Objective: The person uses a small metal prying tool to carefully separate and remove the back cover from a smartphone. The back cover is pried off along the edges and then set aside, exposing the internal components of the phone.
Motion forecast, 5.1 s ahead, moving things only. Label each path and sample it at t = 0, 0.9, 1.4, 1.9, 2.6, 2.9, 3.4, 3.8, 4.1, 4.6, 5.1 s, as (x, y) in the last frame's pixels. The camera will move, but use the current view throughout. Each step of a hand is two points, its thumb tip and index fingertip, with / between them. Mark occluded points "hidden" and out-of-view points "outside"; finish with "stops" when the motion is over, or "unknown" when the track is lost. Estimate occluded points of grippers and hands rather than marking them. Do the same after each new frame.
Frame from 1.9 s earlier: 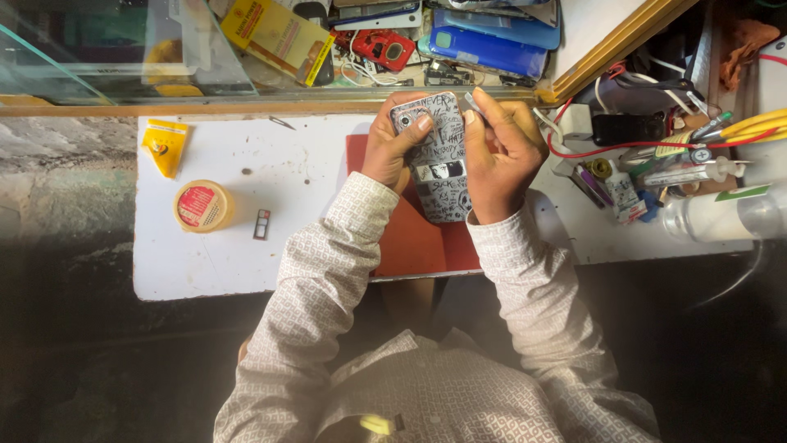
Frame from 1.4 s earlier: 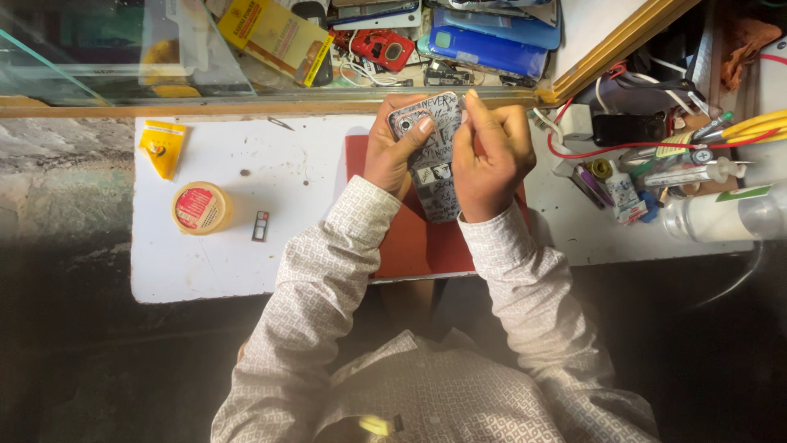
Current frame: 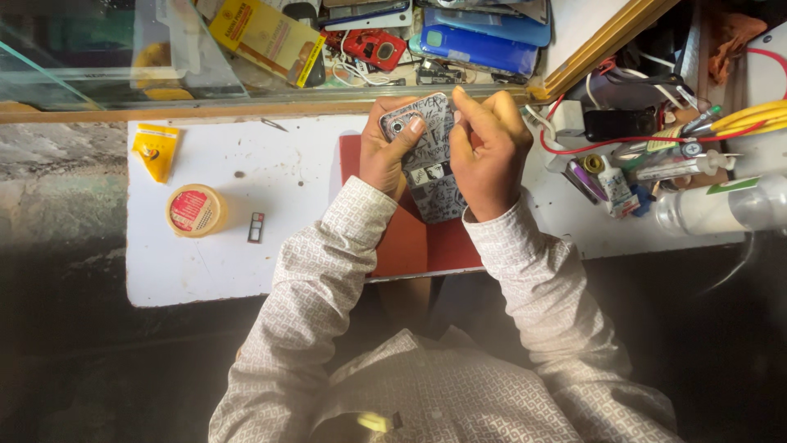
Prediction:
smartphone with doodle-patterned back cover: (427, 160) (430, 164) (429, 165) (423, 147) (476, 173) (443, 167) (415, 158) (414, 160) (411, 161) (422, 159) (435, 161)
small metal prying tool: (454, 105) (461, 112) (462, 116) (485, 185) (511, 109) (445, 93) (461, 133) (455, 147) (450, 158) (464, 132) (460, 100)
left hand: (421, 123)/(412, 104) (416, 126)/(411, 110) (413, 128)/(410, 113) (376, 112)/(379, 102) (452, 167)/(442, 154) (443, 153)/(426, 88) (393, 111)/(382, 89) (396, 116)/(383, 93) (390, 116)/(382, 95) (410, 120)/(384, 99) (435, 130)/(412, 105)
right hand: (462, 118)/(457, 90) (460, 122)/(456, 97) (461, 128)/(464, 102) (489, 181)/(487, 178) (500, 120)/(497, 115) (439, 103)/(432, 98) (469, 138)/(464, 128) (455, 155)/(457, 140) (453, 165)/(456, 150) (465, 140)/(468, 121) (467, 89)/(459, 77)

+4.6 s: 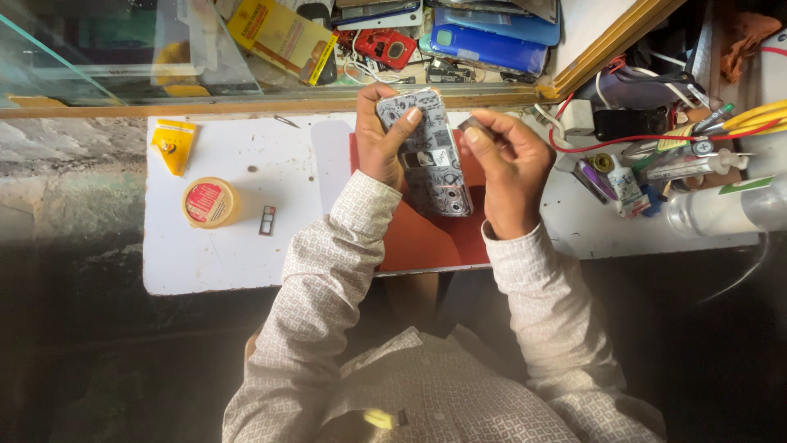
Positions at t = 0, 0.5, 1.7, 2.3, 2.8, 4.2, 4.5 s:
smartphone with doodle-patterned back cover: (428, 153) (441, 155) (452, 160) (451, 160) (453, 161) (442, 158) (440, 157)
small metal prying tool: (471, 126) (469, 93) (467, 101) hidden hidden (487, 99) (468, 100)
left hand: (417, 113)/(391, 92) (442, 123)/(420, 99) (458, 136)/(446, 113) (456, 134)/(446, 113) (457, 135)/(450, 114) (438, 124)/(429, 107) (435, 121)/(425, 106)
right hand: (471, 133)/(475, 114) (475, 82)/(468, 70) (476, 97)/(470, 88) (479, 107)/(463, 94) (487, 97)/(465, 93) (484, 103)/(485, 86) (470, 107)/(473, 88)

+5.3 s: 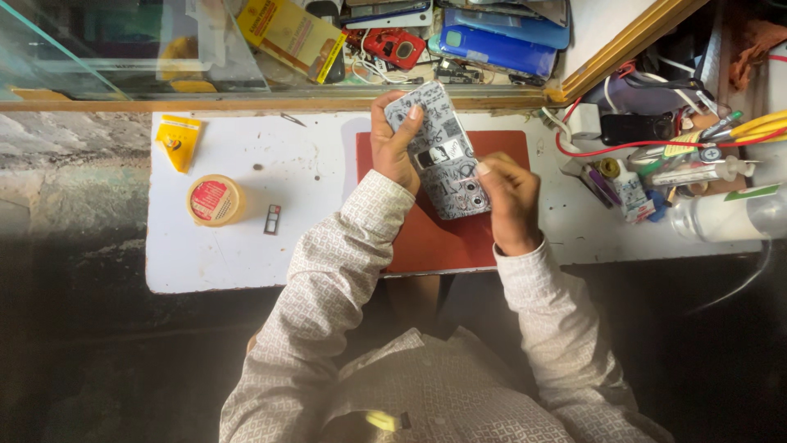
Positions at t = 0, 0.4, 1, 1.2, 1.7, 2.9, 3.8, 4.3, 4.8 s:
smartphone with doodle-patterned back cover: (439, 150) (451, 154) (457, 156) (455, 157) (456, 157) (473, 148) (478, 154) (479, 157) (484, 147)
small metal prying tool: (485, 154) (489, 178) (491, 175) (488, 172) (489, 171) hidden hidden hidden hidden
left hand: (418, 111)/(403, 96) (419, 110)/(420, 102) (428, 113)/(427, 107) (426, 114)/(424, 110) (426, 110)/(425, 110) (419, 121)/(449, 88) (436, 114)/(455, 91) (426, 108)/(445, 97) (442, 131)/(452, 88)
right hand: (475, 171)/(468, 170) (472, 175)/(478, 163) (479, 175)/(485, 165) (478, 174)/(484, 163) (478, 173)/(482, 163) (504, 168)/(494, 157) (501, 172)/(492, 164) (511, 173)/(499, 167) (515, 160)/(501, 155)

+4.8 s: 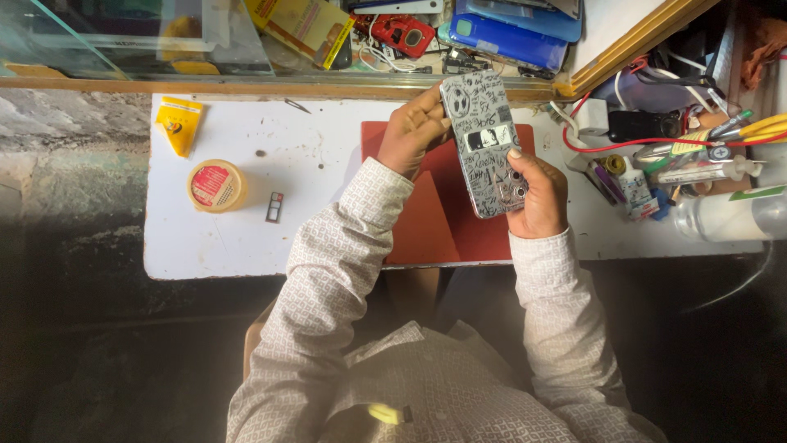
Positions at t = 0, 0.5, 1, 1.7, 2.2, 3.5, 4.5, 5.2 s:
smartphone with doodle-patterned back cover: (487, 141) (488, 132) (486, 131) (486, 133) (450, 164) (422, 182) stops
small metal prying tool: hidden hidden hidden hidden hidden (465, 158) (441, 161) hidden
left hand: (445, 123)/(457, 80) (446, 111)/(462, 86) (443, 112)/(459, 86) (447, 113)/(463, 93) (439, 158)/(465, 127) (399, 167)/(384, 154) (404, 170)/(390, 157) (403, 168)/(391, 155)
right hand: (518, 156)/(503, 150) (517, 148)/(505, 145) (512, 152)/(504, 155) (506, 158)/(494, 154) (533, 171)/(534, 158) (468, 160)/(466, 149) (445, 160)/(444, 153) (456, 162)/(438, 151)

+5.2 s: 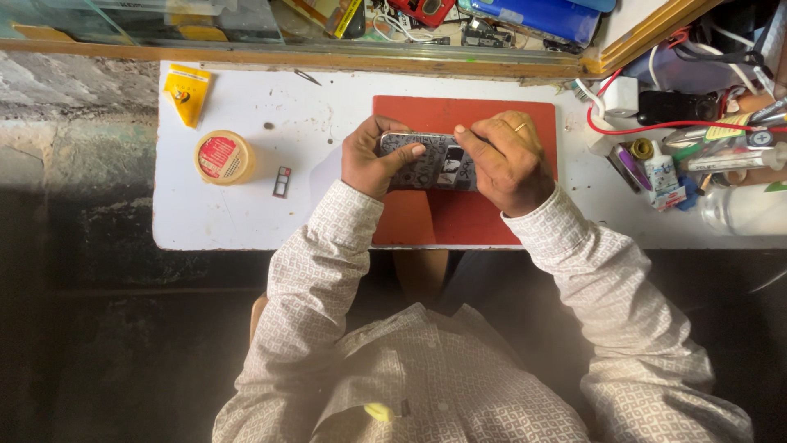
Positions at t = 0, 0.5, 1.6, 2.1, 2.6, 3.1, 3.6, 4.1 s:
left hand: (420, 148)/(408, 134) (420, 146)/(407, 135) (419, 153)/(403, 139) (419, 155)/(404, 142) (444, 165)/(435, 137) (460, 171)/(474, 148) (463, 175)/(466, 154) (466, 172)/(477, 148)
right hand: (475, 142)/(458, 130) (491, 142)/(475, 132) (497, 145)/(478, 139) (504, 151)/(483, 147) (501, 148)/(483, 141) (503, 147)/(481, 140) stops

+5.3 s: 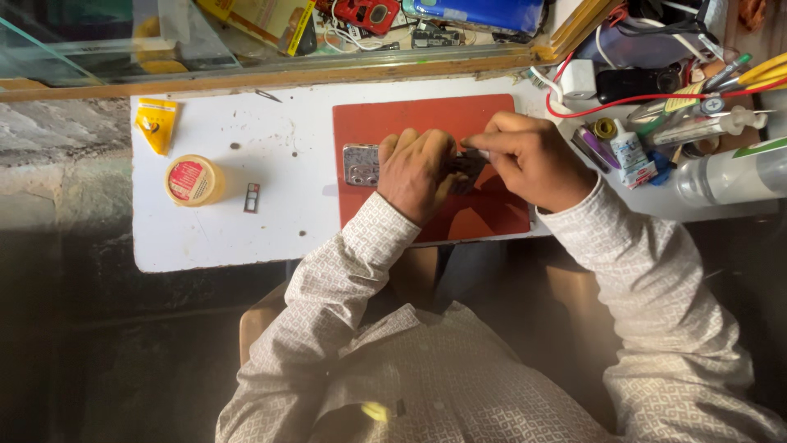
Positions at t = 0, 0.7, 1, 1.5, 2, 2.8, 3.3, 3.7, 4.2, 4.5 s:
smartphone with doodle-patterned back cover: (412, 166) (413, 163) (413, 165) (412, 166) (416, 162) (416, 164) (414, 167) (415, 164) (425, 139) (421, 129)
small metal prying tool: (469, 149) (476, 153) (479, 154) (490, 151) (480, 148) (482, 159) (484, 162) (488, 156) (449, 99) (432, 82)
left hand: (457, 175)/(446, 153) (467, 178)/(456, 148) (467, 176)/(455, 155) (471, 177)/(454, 156) (472, 175)/(458, 154) (476, 174)/(459, 159) (475, 176)/(460, 164) (475, 175)/(457, 160) (457, 126)/(425, 115) (491, 159)/(412, 92)
right hand: (491, 151)/(472, 142) (495, 151)/(475, 145) (495, 154)/(478, 146) (492, 153)/(486, 136) (495, 144)/(483, 133) (500, 160)/(484, 148) (494, 162)/(482, 153) (498, 160)/(492, 148) (472, 104)/(458, 84) (444, 83)/(431, 63)

